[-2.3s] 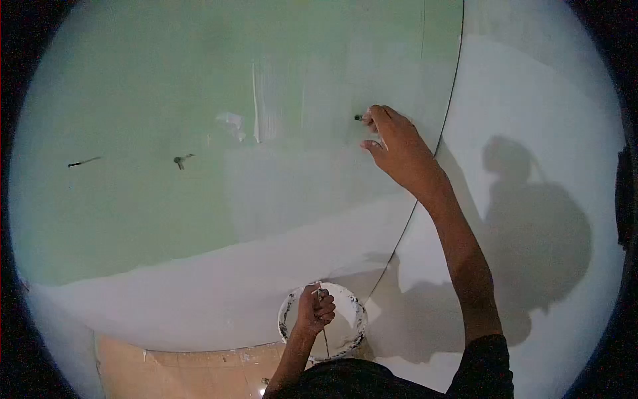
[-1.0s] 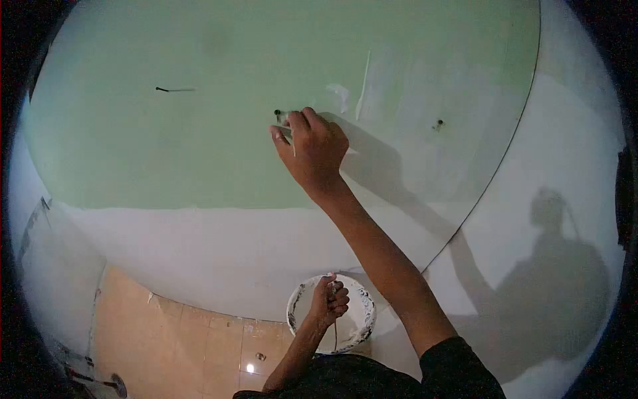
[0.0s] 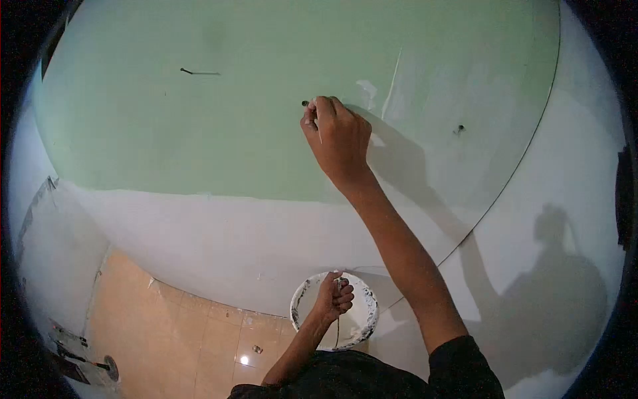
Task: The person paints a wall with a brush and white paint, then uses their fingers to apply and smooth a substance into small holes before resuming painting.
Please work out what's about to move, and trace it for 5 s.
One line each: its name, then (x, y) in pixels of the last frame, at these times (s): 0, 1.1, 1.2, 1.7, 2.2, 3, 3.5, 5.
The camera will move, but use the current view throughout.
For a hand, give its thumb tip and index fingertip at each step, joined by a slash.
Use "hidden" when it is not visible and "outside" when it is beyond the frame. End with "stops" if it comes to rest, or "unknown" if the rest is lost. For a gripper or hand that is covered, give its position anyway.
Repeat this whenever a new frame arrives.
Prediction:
right hand: (315, 110)/(319, 112) (321, 104)/(325, 105) (323, 104)/(325, 107) (326, 77)/(326, 77) (309, 119)/(323, 98) (317, 102)/(311, 98) (317, 85)/(324, 97) (358, 175)/(355, 168)

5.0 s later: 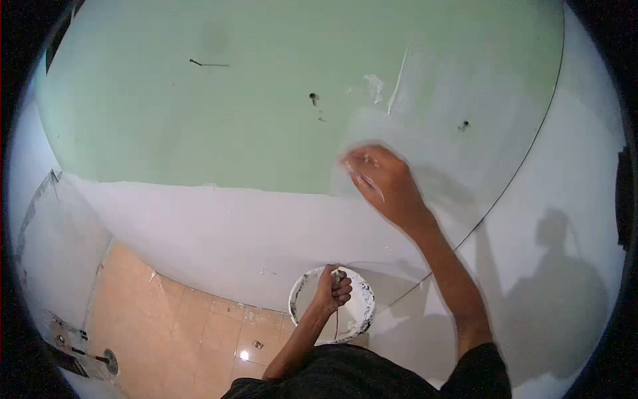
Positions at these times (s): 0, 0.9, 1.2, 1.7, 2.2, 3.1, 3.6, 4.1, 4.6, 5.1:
white paint bucket: (332, 305) (337, 294) (334, 291) (336, 294) (336, 295) (337, 295) (329, 286) (321, 287) (319, 284) (324, 289)
paintbrush: hidden (358, 310) (349, 318) (355, 325) (346, 319) hidden hidden hidden (330, 293) (332, 311)
left hand: (338, 264)/(338, 278) (331, 264)/(337, 276) (329, 263)/(337, 277) (337, 265)/(344, 277) (334, 264)/(341, 278) (336, 264)/(343, 278) (336, 264)/(342, 275) (338, 282)/(342, 288) (343, 281)/(339, 286) (356, 296)/(353, 292)
right hand: (356, 171)/(352, 164) (371, 295)/(369, 291) (356, 315)/(359, 312) (361, 320)/(364, 313) (345, 315)/(344, 309) (327, 306)/(324, 299) (329, 301)/(329, 289) (333, 304)/(335, 302) (343, 297)/(334, 297) (350, 318)/(343, 315)

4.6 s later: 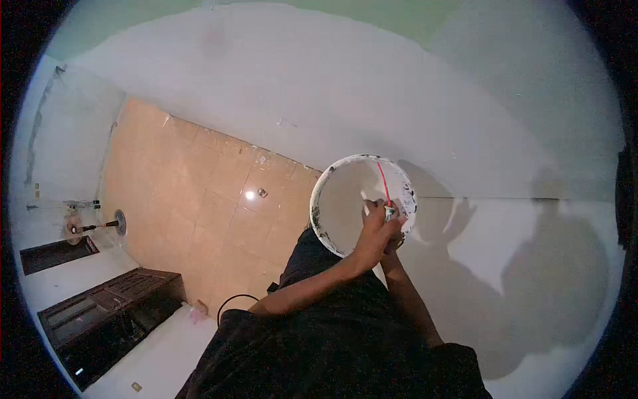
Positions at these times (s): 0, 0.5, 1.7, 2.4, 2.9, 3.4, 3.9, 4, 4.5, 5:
white paint bucket: (363, 206) (366, 211) (380, 209) (372, 210) (371, 203) (373, 205) (359, 211) (357, 209) (357, 203) (348, 207)
paintbrush: (366, 199) (363, 227) (361, 225) (358, 227) (361, 219) (366, 214) (359, 225) (358, 225) (354, 230) (355, 214)
left hand: (398, 214)/(390, 219) (406, 241)/(402, 227) (401, 201)/(397, 211) (419, 224)/(408, 217) (424, 218)/(413, 207) (412, 219)/(403, 207) (407, 238)/(401, 223) (410, 236)/(403, 218) (417, 227)/(406, 215) (400, 233)/(394, 219)
right hand: (381, 210)/(370, 205) (382, 244)/(375, 235) (378, 232)/(379, 224) (381, 219)/(381, 209) (385, 207)/(374, 201) (385, 212)/(385, 194) (381, 226)/(379, 214) (382, 223)/(380, 211) (374, 227)/(372, 216) (367, 215)/(364, 209)

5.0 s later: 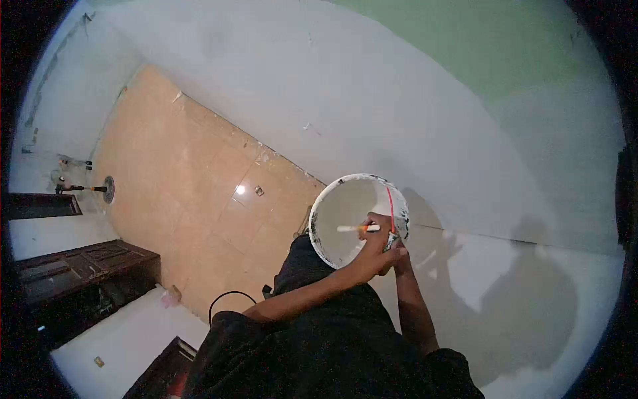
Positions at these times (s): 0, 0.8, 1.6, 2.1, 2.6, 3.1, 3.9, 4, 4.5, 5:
white paint bucket: (359, 222) (352, 218) (340, 217) (363, 245) (367, 264) (372, 276) (373, 272) stops
paintbrush: (359, 228) (350, 240) (351, 228) (386, 259) (386, 272) (412, 285) (587, 295) (571, 285) hidden (587, 270)
left hand: (402, 251)/(397, 239) (401, 255)/(399, 244) (386, 246)/(390, 236) (396, 232)/(389, 246) (400, 220)/(395, 242) (398, 227)/(391, 246) (393, 220)/(391, 242) stops
right hand: (370, 231)/(368, 226) (347, 229)/(350, 228) (359, 235)/(363, 225) (381, 259)/(386, 254) (383, 273)/(388, 266) (409, 297)/(417, 286) (556, 310)/(568, 315) (540, 304)/(553, 307) unknown

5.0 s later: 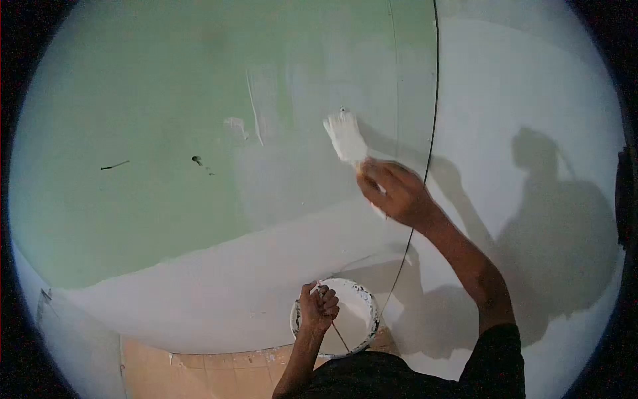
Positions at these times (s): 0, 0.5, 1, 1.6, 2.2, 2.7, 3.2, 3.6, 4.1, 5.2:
paintbrush: (355, 158) (349, 119) (312, 173) (280, 73) (283, 201) (262, 131) (263, 74) (271, 186) (289, 24) (343, 157)
right hand: (370, 187)/(368, 180) (359, 126)/(350, 114) (324, 199)/(320, 194) (287, 87)/(279, 74) (296, 211)/(293, 203) (276, 156)/(271, 151) (265, 78)/(269, 67) (284, 201)/(282, 199) (293, 40)/(290, 26) (349, 180)/(350, 178)

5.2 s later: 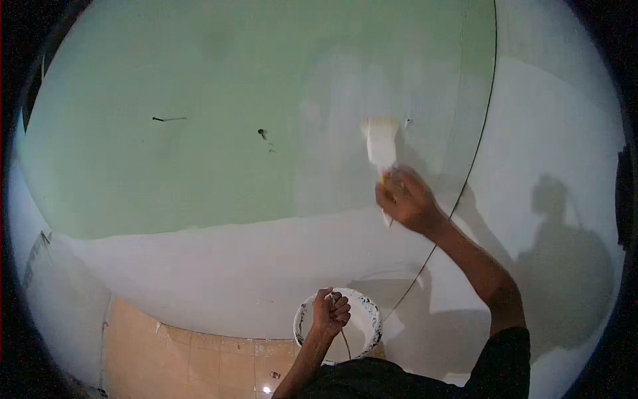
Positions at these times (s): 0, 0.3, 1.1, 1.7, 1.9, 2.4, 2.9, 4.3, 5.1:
paintbrush: (384, 166) (396, 166) (360, 237) (359, 232) (374, 240) (408, 191) (424, 140) (399, 194) (425, 126)
right hand: (387, 190)/(389, 187) (404, 172)/(399, 163) (370, 254)/(365, 250) (367, 251)/(364, 249) (384, 253)/(380, 245) (413, 216)/(411, 210) (431, 155)/(429, 142) (409, 215)/(404, 203) (432, 135)/(430, 127)

